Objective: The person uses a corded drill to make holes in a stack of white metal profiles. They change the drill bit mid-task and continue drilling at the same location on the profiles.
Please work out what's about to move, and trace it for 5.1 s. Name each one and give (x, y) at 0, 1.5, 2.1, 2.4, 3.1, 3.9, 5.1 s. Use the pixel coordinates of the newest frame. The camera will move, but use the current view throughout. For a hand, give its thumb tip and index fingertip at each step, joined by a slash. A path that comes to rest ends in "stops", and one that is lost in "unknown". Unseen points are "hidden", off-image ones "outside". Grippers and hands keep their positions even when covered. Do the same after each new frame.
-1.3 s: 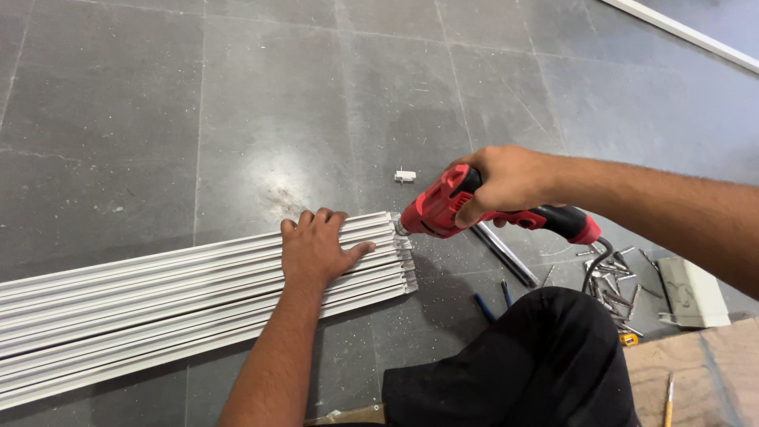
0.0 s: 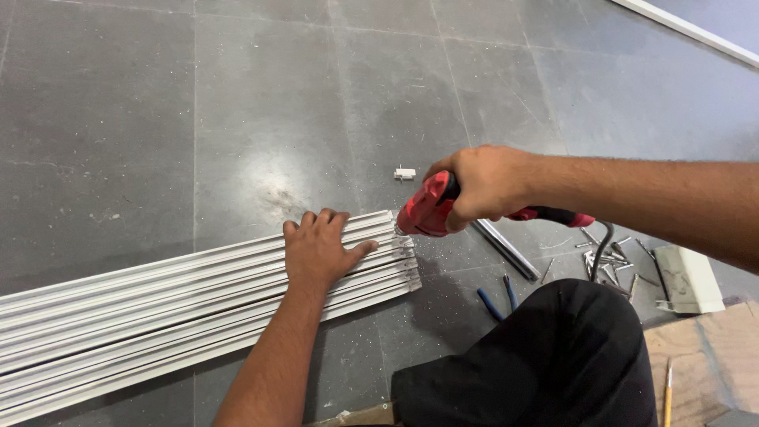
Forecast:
red corded drill: (436, 206) (479, 201) (478, 212) (489, 210) (469, 194) (447, 194) (445, 192)
left hand: (377, 247)/(342, 218) (378, 246)/(341, 219) (376, 246)/(340, 218) (376, 245)/(339, 218) (363, 230)/(341, 222) stops
right hand: (460, 231)/(436, 191) (502, 214)/(471, 192) (500, 209)/(478, 208) (510, 207)/(490, 207) (483, 214)/(459, 173) (458, 215)/(444, 182) (458, 213)/(442, 180)

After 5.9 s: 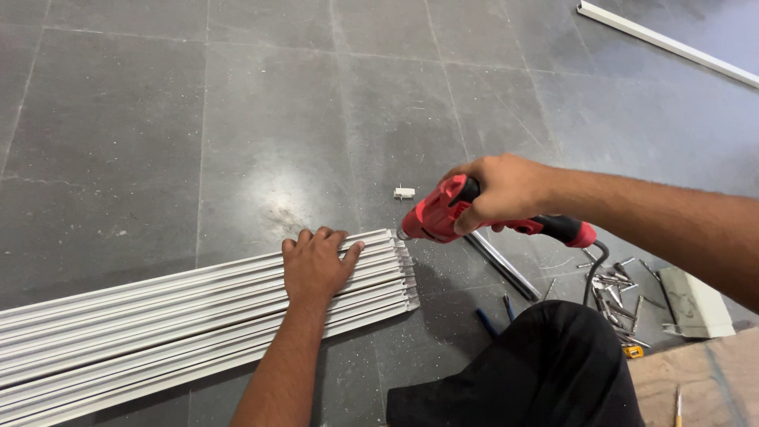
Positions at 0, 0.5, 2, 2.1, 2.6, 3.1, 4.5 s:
red corded drill: (448, 210) (442, 212) (426, 214) (425, 214) (416, 209) (415, 224) (461, 208)
right hand: (461, 233)/(444, 192) (455, 234)/(440, 193) (441, 238)/(430, 203) (440, 236)/(427, 203) (432, 231)/(420, 201) (453, 244)/(417, 211) (481, 223)/(447, 191)

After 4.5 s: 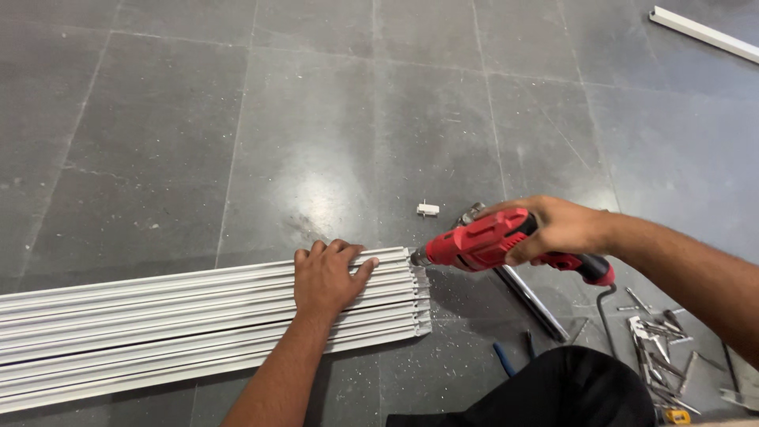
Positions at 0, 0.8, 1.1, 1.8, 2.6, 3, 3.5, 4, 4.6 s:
red corded drill: (489, 241) (503, 251) (501, 252) (514, 250) (467, 238) (457, 238) (427, 234) (422, 237) (424, 243)
right hand: (508, 261)/(475, 220) (526, 257)/(508, 244) (522, 250)/(504, 256) (532, 253)/(517, 243) (474, 262)/(468, 212) (470, 263)/(464, 215) (440, 263)/(434, 220) (443, 267)/(434, 225) (450, 279)/(432, 223)

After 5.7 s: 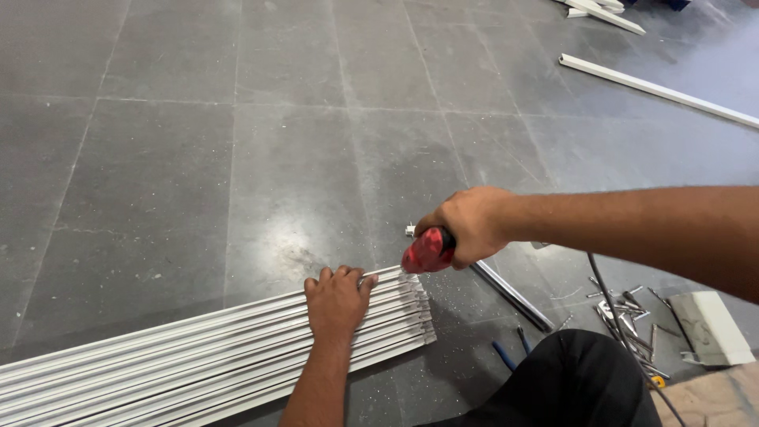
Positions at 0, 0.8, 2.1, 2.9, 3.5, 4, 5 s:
red corded drill: (429, 250) (458, 233) (480, 253) (568, 228) (576, 313) (581, 331) (581, 331)
bundle of white metal profiles: (243, 395) (243, 395) (243, 395) (243, 395) (243, 395) outside outside
left hand: (374, 278)/(360, 276) (374, 279)/(359, 275) (371, 276)/(356, 275) (374, 287)/(343, 263) (344, 366)/(304, 333) (291, 375)/(216, 380) (198, 386)/(199, 376)
right hand: (466, 263)/(425, 237) (476, 252)/(451, 223) (493, 251)/(482, 263) (569, 270)/(582, 226) (570, 350)/(574, 315) (559, 304)/(556, 271) (434, 386)/(427, 354)

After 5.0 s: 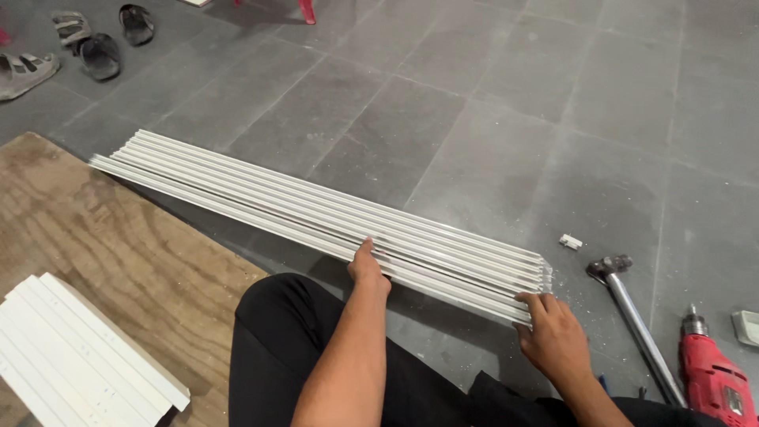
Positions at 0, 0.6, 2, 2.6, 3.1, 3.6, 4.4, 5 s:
bundle of white metal profiles: (302, 234) (518, 143) (359, 241) (366, 219) stops
bundle of white metal profiles: (311, 221) (311, 221) (311, 221) (334, 218) (351, 187) (549, 132) (441, 236) (370, 203)
left hand: (367, 237)/(367, 239) (473, 192)/(479, 147) (391, 278)/(396, 270) (358, 220)/(341, 226) (349, 182)/(331, 164) (494, 194)/(509, 150) (427, 262)/(444, 240) (402, 263)/(405, 240)
right hand: (515, 326)/(519, 295) (581, 283)/(579, 257) (557, 301)/(587, 296) (512, 281)/(521, 265) (483, 288)/(496, 264) outside/(719, 171) (598, 283)/(576, 281) (541, 280)/(528, 294)

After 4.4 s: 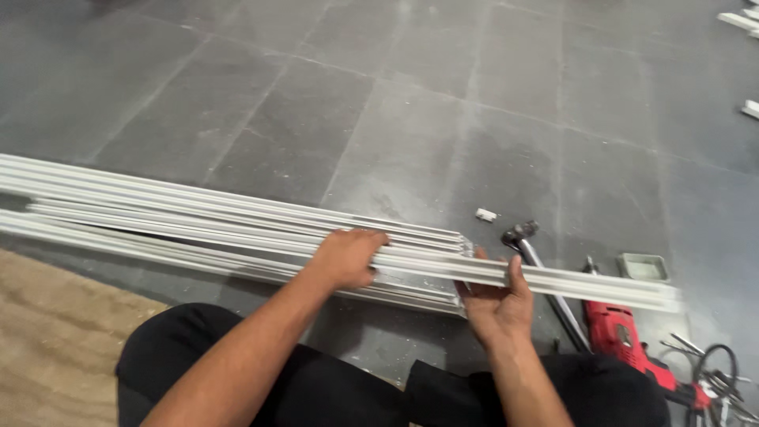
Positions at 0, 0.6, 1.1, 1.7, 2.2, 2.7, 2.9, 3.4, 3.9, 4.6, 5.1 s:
bundle of white metal profiles: (356, 255) (276, 220) (285, 213) (378, 249) stops
bundle of white metal profiles: (219, 216) (219, 216) (275, 206) (272, 213) (279, 176) (396, 93) (458, 154) (459, 212) (432, 222) (289, 214) (311, 213)
left hand: (358, 266)/(373, 240) (334, 268)/(335, 242) (333, 259)/(336, 242) (259, 197)/(275, 205) (238, 152)/(233, 127) (397, 137)/(409, 97) (389, 200)/(401, 172) (309, 232)/(321, 216) (350, 247)/(353, 223) (307, 243)/(304, 217) (307, 235)/(310, 214)
right hand: (519, 263)/(501, 263) (470, 266)/(460, 281) (448, 262)/(444, 246) (445, 250)/(439, 228) (394, 259)/(400, 222) (585, 149)/(557, 130) outside/(710, 89) (672, 207)/(663, 209) (615, 247)/(581, 239) (501, 244)/(493, 247) (484, 250)/(492, 252)

